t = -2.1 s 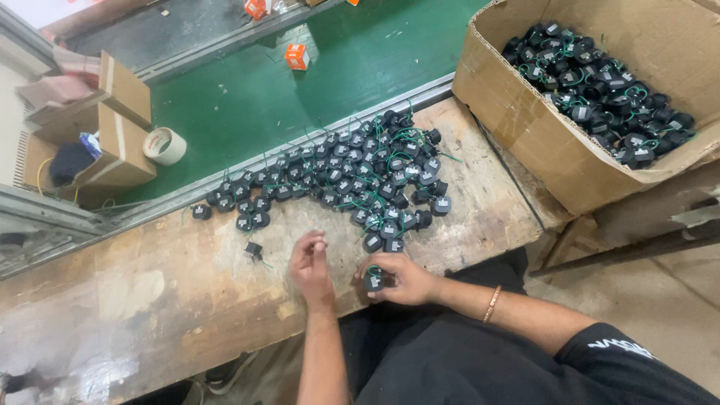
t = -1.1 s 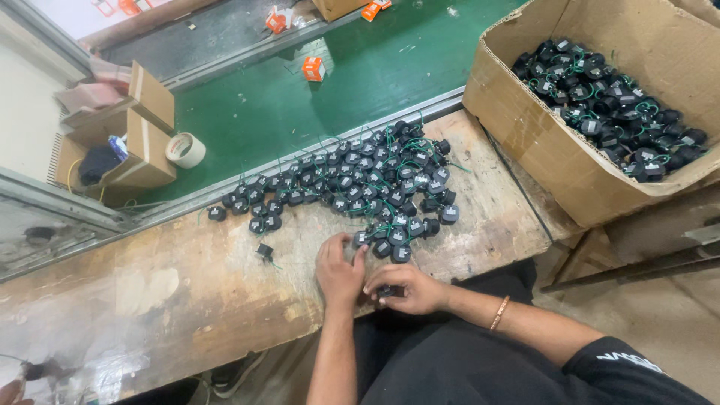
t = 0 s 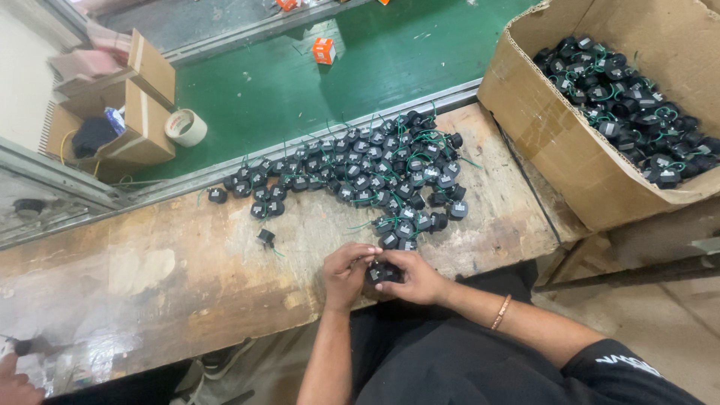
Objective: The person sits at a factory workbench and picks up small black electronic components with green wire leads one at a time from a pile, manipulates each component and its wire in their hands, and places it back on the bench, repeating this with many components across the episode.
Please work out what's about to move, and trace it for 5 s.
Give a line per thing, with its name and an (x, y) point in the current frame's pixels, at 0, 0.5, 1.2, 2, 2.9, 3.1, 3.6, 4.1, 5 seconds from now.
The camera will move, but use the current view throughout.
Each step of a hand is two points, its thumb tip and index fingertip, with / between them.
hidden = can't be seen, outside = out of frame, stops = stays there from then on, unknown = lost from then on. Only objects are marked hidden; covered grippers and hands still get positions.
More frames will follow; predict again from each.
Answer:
black component with green wire: (388, 241) (388, 241) (380, 232) hidden (391, 277) (387, 280) (387, 281) (415, 266) (412, 268)
left hand: (371, 255)/(372, 251) (378, 266)/(362, 256) (375, 240)/(364, 224) (341, 243)/(343, 231) (386, 266)/(381, 251) (371, 277)/(374, 265) (377, 271)/(367, 267) (367, 231)/(362, 215) (338, 253)/(329, 243)
right hand: (382, 288)/(374, 262) (383, 288)/(376, 262) (388, 290)/(375, 283) (387, 279)/(378, 264) (383, 300)/(377, 268) (385, 303)/(376, 268) (382, 302)/(379, 272) (403, 286)/(399, 270) (389, 284)/(379, 249)

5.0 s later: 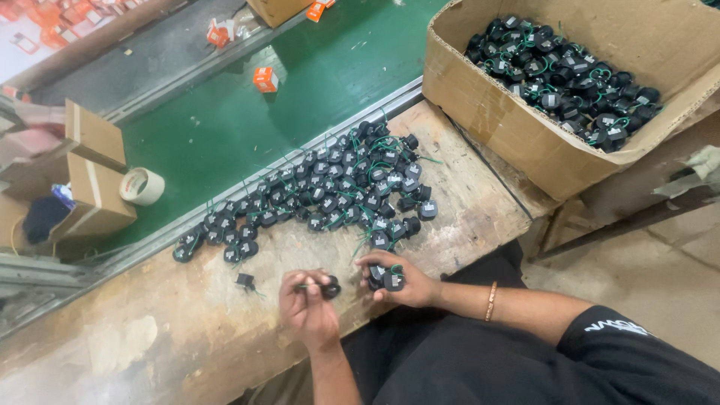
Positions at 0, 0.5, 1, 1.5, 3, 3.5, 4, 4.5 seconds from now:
black component with green wire: (330, 288) (376, 283) (372, 292) (380, 270) (377, 263) (376, 281) (377, 277) (378, 272)
black component with green wire: (245, 281) (245, 281) (245, 281) hidden (371, 285) (366, 295) (368, 298) (370, 292)
left hand: (317, 282)/(307, 274) (360, 288)/(359, 283) (354, 289)/(339, 289) (282, 282)/(272, 267) (358, 272)/(357, 263) (358, 287)/(340, 285) (311, 261)/(305, 257) (320, 260)/(314, 256)
right hand: (376, 301)/(359, 267) (377, 303)/(367, 281) (376, 306)/(365, 284) (391, 284)/(370, 264) (383, 287)/(362, 259) (374, 303)/(363, 278) (379, 309)/(364, 279) (382, 306)/(364, 273)

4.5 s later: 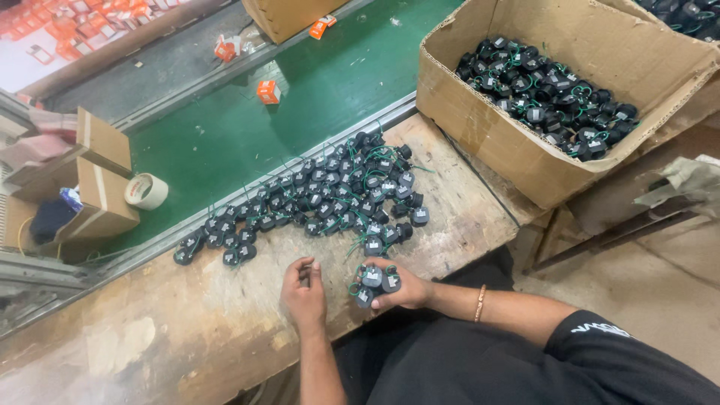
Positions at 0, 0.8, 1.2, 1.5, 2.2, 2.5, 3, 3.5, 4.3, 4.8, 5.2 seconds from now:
black component with green wire: (390, 281) (394, 288) (543, 203) (593, 118) hidden hidden hidden hidden hidden hidden hidden
black component with green wire: (371, 276) (375, 283) (524, 183) hidden hidden hidden hidden hidden hidden hidden hidden
black component with green wire: (363, 295) (368, 297) (495, 177) hidden hidden hidden hidden hidden hidden hidden hidden
black component with green wire: hidden hidden (378, 263) (378, 263) (378, 263) (378, 263) (361, 272) (355, 276) (296, 272) (360, 299) (363, 285)
black component with green wire: hidden hidden hidden hidden (374, 246) (374, 246) (360, 254) (344, 255) (320, 257) stops
left hand: (316, 264)/(311, 260) (318, 263)/(313, 259) (321, 265)/(315, 261) (321, 263)/(316, 259) (319, 265)/(315, 261) (321, 266)/(316, 261) (334, 269)/(327, 255) (364, 291)/(353, 262) (290, 280)/(280, 277) (353, 286)/(344, 277) (360, 291)/(350, 285)
right hand: (375, 308)/(359, 276) (376, 310)/(364, 279) (496, 195)/(518, 168) (564, 124)/(605, 88) (432, 246)/(421, 209) (407, 267)/(396, 221) (376, 270)/(363, 237) (373, 275)/(356, 243) (371, 325)/(351, 310) (364, 315)/(352, 295) (364, 303)/(359, 286)

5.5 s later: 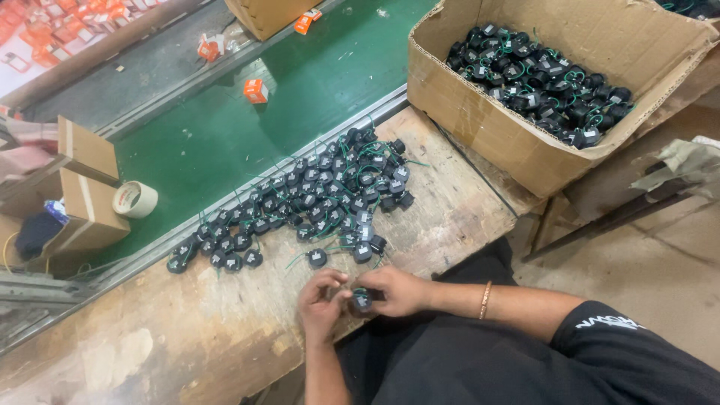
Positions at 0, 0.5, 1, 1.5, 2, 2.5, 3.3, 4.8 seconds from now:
black component with green wire: (361, 298) (373, 297) (377, 278) (381, 281) hidden hidden hidden hidden
black component with green wire: (317, 258) (327, 259) (306, 279) (368, 281) (375, 276) (381, 277) (381, 279) (379, 270)
black component with green wire: (361, 253) (361, 253) (361, 253) (361, 253) (361, 253) (355, 262) (363, 282) (375, 255)
left hand: (346, 288)/(333, 285) (317, 264)/(307, 256) (296, 281)/(284, 279) (356, 288)/(352, 281) (326, 272)/(318, 266) (339, 266)/(332, 264) (354, 286)/(351, 280) (325, 266)/(317, 257)
right hand: (365, 311)/(357, 295) (376, 305)/(351, 296) (373, 293)/(355, 273) (370, 297)/(360, 277) (370, 291)/(362, 272) (371, 284)/(362, 286) (368, 299)/(361, 271) (384, 256)/(371, 248)

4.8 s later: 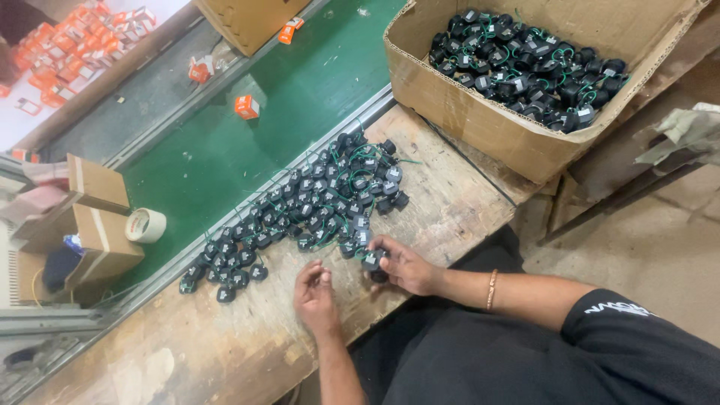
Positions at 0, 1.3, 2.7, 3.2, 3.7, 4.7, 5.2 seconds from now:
black component with green wire: hidden hidden hidden hidden (393, 299) (560, 84) hidden
left hand: (328, 274)/(319, 266) (357, 265)/(338, 243) (329, 267)/(319, 258) (383, 288)/(382, 280) (383, 288)/(381, 285) (360, 278)/(357, 276) (355, 275)/(354, 271)
right hand: (384, 259)/(371, 252) (559, 92)/(563, 76) (522, 6)/(506, 16) (393, 288)/(383, 284) (397, 318)/(383, 298) (555, 101)/(544, 75) (501, 52)/(486, 44)

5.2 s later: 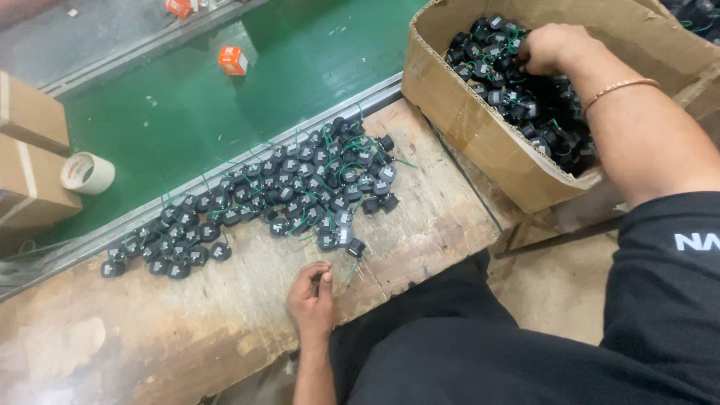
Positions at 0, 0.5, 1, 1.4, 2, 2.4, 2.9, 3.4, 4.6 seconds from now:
black component with green wire: hidden (526, 23) (394, 192) (324, 282) (343, 285) (344, 293) (552, 86) (524, 9) hidden
left hand: (327, 272)/(326, 268) (329, 268)/(326, 266) (340, 286)/(331, 272) (319, 280)/(315, 275) (339, 287)/(331, 285) (343, 285)/(332, 283) (335, 278)/(331, 278) (330, 270)/(327, 271) (328, 265)/(324, 263)
right hand: (521, 69)/(507, 57) outside (360, 281)/(359, 274) (347, 295)/(340, 254) (345, 304)/(338, 281) (345, 304)/(340, 287) (531, 115)/(534, 91) (492, 33)/(501, 13) (456, 145)/(464, 140)

